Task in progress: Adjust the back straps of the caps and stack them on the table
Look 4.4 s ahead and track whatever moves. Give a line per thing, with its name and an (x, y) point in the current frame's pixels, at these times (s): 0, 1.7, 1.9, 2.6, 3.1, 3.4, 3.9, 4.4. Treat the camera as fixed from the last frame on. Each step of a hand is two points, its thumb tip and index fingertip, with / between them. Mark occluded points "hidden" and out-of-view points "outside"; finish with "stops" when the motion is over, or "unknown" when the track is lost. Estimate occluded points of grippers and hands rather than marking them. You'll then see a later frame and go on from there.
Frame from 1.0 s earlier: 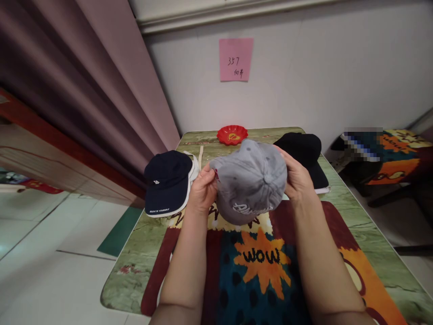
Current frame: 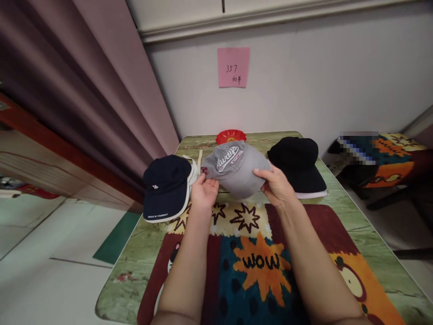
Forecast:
gray Always cap: (235, 168) hidden (293, 158) stops
navy baseball cap: (166, 185) (168, 181) (168, 182) (167, 182) (191, 166) (241, 180) (254, 185) (257, 186)
left hand: (205, 174)/(208, 168) (170, 177)/(156, 174) (171, 179)/(166, 180) (157, 177)/(157, 182) (182, 164)/(181, 170) (224, 170)/(222, 175) (252, 193)/(240, 199) (249, 211)/(248, 216)

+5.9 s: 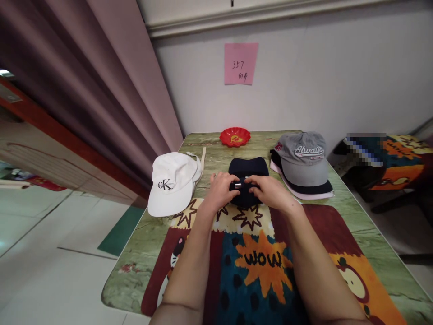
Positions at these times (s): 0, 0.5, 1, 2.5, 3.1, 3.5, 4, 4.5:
left hand: (238, 191)/(240, 184) (237, 177)/(235, 178) (243, 178)/(242, 179) (237, 170)/(235, 173) (239, 171)/(236, 173) (239, 171)/(236, 173) (244, 173)/(240, 176) (238, 171)/(236, 173)
right hand: (253, 189)/(244, 184) (280, 152)/(269, 159) (243, 177)/(244, 178) (247, 172)/(248, 181) (248, 172)/(249, 182) (245, 176)/(247, 185) (248, 177)/(249, 185) (246, 176)/(249, 178)

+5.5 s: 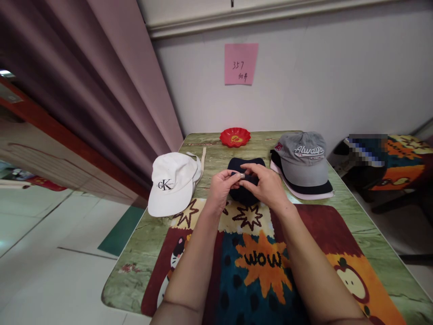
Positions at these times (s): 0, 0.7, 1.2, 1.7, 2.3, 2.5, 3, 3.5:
left hand: (243, 174)/(241, 175) (234, 172)/(231, 173) (234, 172)/(230, 174) (241, 179)/(239, 176) (236, 182)/(237, 180) (237, 184)/(236, 181) (236, 181)/(237, 180) (236, 182)/(232, 183)
right hand: (242, 180)/(241, 169) (243, 182)/(241, 177) (245, 183)/(242, 179) (247, 180)/(242, 171) (252, 179)/(250, 185) (249, 180)/(248, 185) stops

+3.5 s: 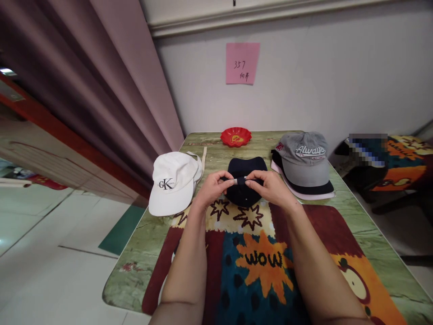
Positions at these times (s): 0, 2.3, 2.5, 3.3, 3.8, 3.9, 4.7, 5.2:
navy baseball cap: (246, 181) (248, 182) (251, 182) (255, 180) (259, 169) (256, 162) (284, 112) (306, 146)
right hand: (247, 181)/(247, 184) (269, 176)/(257, 166) (271, 175)/(261, 163) (278, 167)/(266, 160) (285, 153)/(272, 151) (281, 153)/(269, 152) (299, 148)/(302, 143) (326, 168)/(327, 167)

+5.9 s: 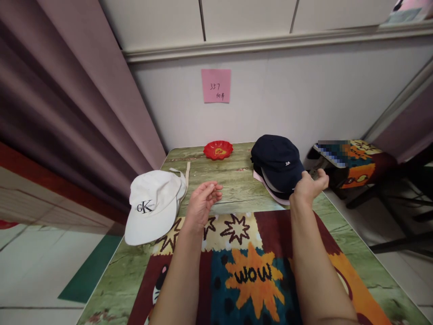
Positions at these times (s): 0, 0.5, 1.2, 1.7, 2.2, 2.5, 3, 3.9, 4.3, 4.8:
white CK cap: (152, 206) (152, 206) (154, 199) (153, 198) (178, 179) (222, 178) (237, 193) (234, 203) (235, 204) (228, 187)
left hand: (216, 184)/(215, 184) (215, 185)/(214, 186) (159, 196)/(155, 199) (148, 195)/(147, 194) (171, 185)/(171, 189) (206, 186)/(207, 190) (201, 179)/(210, 184) unknown
right hand: (304, 172)/(315, 167) (298, 173)/(302, 169) (286, 168)/(286, 166) (282, 169)/(281, 165) (252, 170)/(248, 172) (236, 177)/(231, 174) (263, 166)/(248, 164) (263, 166)/(245, 168) (259, 168)/(252, 169) (257, 177)/(259, 166)

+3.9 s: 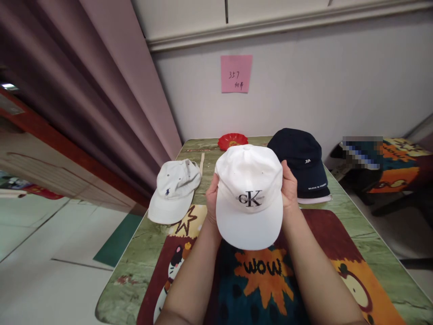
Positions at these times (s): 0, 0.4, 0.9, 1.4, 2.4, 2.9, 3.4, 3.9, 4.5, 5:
white CK cap: (249, 194) (249, 196) (245, 177) (246, 188) (242, 189) (243, 191) (243, 192) (242, 191) stops
right hand: (282, 159)/(262, 161) (277, 161)/(268, 162) (275, 170)/(278, 159) (274, 167)/(270, 173) (255, 174)/(255, 173) (244, 181)/(245, 185) (241, 184)/(244, 187) (240, 178)/(243, 183) (254, 174)/(250, 178) (247, 178)/(248, 188)

